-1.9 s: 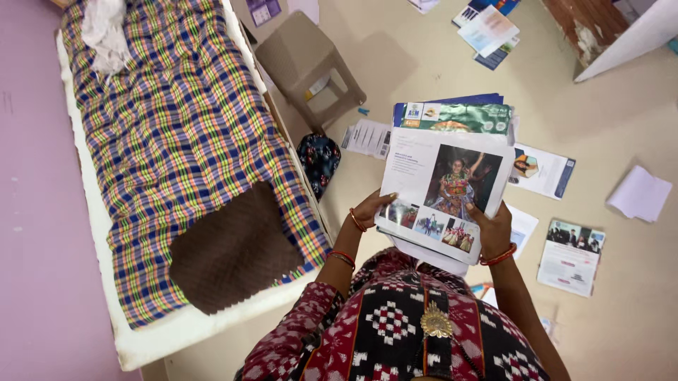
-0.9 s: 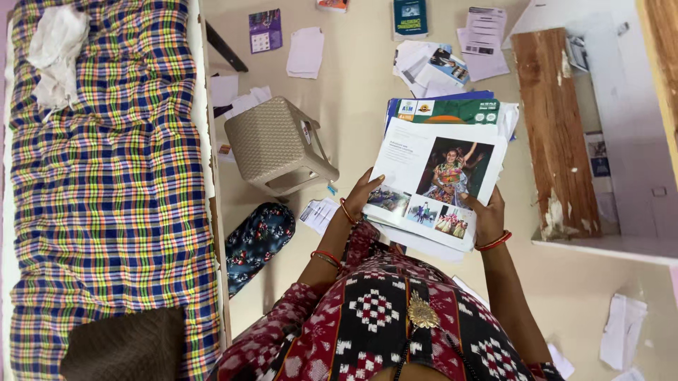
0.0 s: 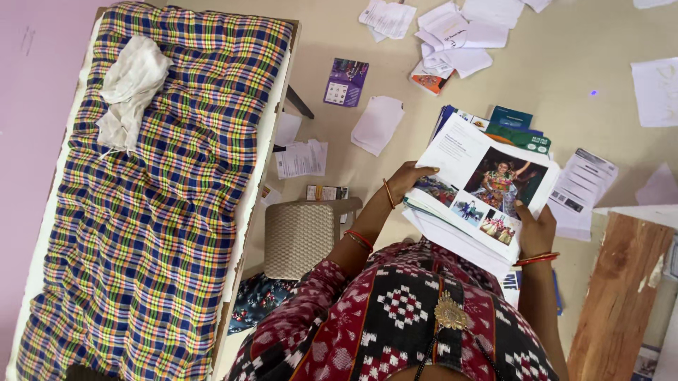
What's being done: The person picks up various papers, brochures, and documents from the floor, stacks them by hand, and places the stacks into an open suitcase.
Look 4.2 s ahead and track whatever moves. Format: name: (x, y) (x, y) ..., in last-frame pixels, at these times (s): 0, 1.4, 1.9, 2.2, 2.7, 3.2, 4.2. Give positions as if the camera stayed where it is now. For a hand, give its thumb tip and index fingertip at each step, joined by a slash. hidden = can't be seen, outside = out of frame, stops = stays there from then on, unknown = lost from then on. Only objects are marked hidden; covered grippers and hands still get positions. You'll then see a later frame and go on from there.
stack of brochures with dancer photo on top: (479, 187) outside outside outside outside outside outside
left hand: (435, 171)/(438, 173) outside outside outside outside outside outside
right hand: (517, 204)/(522, 196) outside outside outside outside outside outside

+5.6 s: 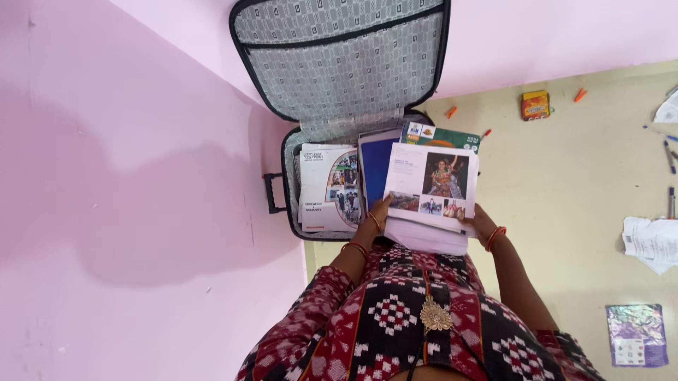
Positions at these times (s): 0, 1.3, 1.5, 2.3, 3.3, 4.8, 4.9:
stack of brochures with dancer photo on top: (432, 185) (395, 176) (395, 175) (413, 172) (413, 172) hidden hidden
left hand: (397, 190)/(394, 193) (380, 200)/(365, 205) (381, 204)/(368, 212) (429, 248)/(429, 236) (634, 290)/(629, 285) outside outside
right hand: (455, 214)/(459, 203) (421, 203)/(436, 185) (414, 206)/(432, 187) (486, 260)/(487, 251) outside outside outside

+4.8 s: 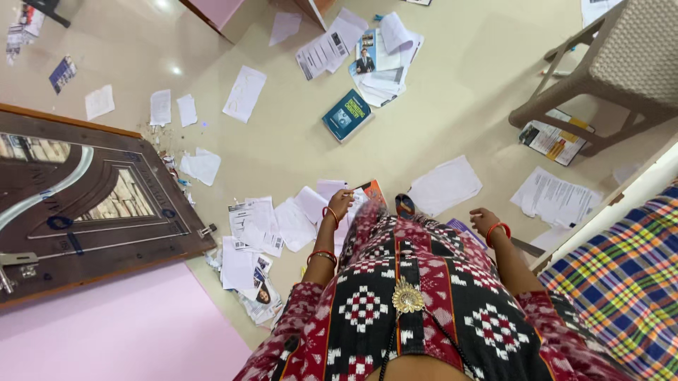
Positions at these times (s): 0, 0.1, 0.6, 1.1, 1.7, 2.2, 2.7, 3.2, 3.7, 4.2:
left hand: (354, 191)/(357, 188) (352, 181)/(355, 178) (361, 104)/(364, 107) (385, 13)/(386, 18) outside outside outside outside outside outside
right hand: (470, 214)/(466, 209) (469, 203)/(467, 198) (463, 134)/(463, 132) (512, 3)/(513, 4) outside outside outside outside outside outside

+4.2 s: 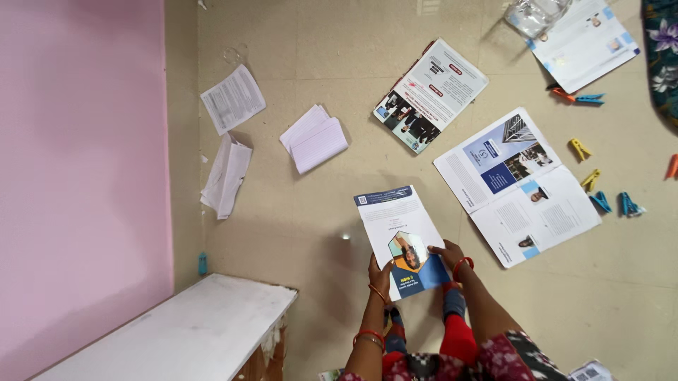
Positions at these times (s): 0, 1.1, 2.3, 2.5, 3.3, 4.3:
white and blue brochure with hexagon portrait: (402, 241) (406, 255) (419, 120) (419, 135) (483, 156) (420, 190)
brochure with group photo and red text: (430, 95) (430, 95) hidden hidden (532, 132) hidden
white booklet with blue panels and text: (516, 187) (516, 187) (516, 187) (516, 187) (525, 208) (477, 169)
left hand: (396, 261)/(389, 250) (333, 238)/(333, 224) (407, 108)/(392, 107) (405, 127)/(397, 129) (466, 144)/(470, 136) (450, 139)/(436, 143)
right hand: (427, 245)/(432, 243) (465, 330)/(457, 300) (434, 135)/(429, 153) (438, 143)/(435, 155) (509, 256)/(507, 275) (467, 195)/(464, 200)

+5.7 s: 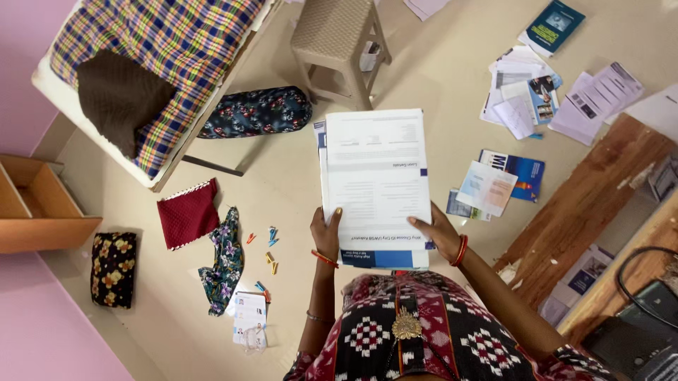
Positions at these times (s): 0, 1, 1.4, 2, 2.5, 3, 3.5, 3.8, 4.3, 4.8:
white and blue brochure with hexagon portrait: (376, 258) (474, 61) outside outside outside outside outside outside outside outside
white booklet with blue panels and text: (377, 180) outside outside outside outside outside outside outside outside outside
left hand: (337, 211)/(335, 212) (437, 13)/(444, 16) outside outside outside outside outside outside outside outside
right hand: (409, 219)/(411, 201) outside outside outside outside outside outside outside outside outside

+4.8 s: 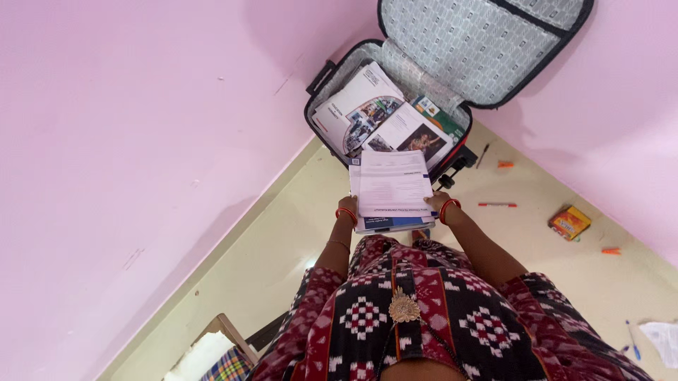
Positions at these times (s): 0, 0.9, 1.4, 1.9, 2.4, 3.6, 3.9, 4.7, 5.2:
white and blue brochure with hexagon portrait: (392, 222) (372, 230) (351, 176) (344, 155) (385, 165) (426, 166) (416, 179) (408, 165) (411, 137)
white booklet with blue panels and text: (394, 184) (398, 181) (402, 186) (428, 193) (378, 215) hidden hidden hidden hidden
left hand: (359, 193)/(360, 199) (365, 200)/(363, 203) (337, 181)/(339, 180) (308, 156)/(313, 151) (321, 141)/(330, 130) (389, 152)/(387, 132) (389, 166)/(391, 157) (371, 173)/(371, 169) (381, 133)/(381, 131)
right hand: (421, 197)/(423, 197) (421, 223)/(425, 222) (438, 215)/(439, 215) (449, 223)/(456, 213) (437, 170)/(435, 156) (438, 196)/(454, 188) (429, 203)/(446, 195) (416, 189)/(425, 188) (414, 165)/(423, 165)

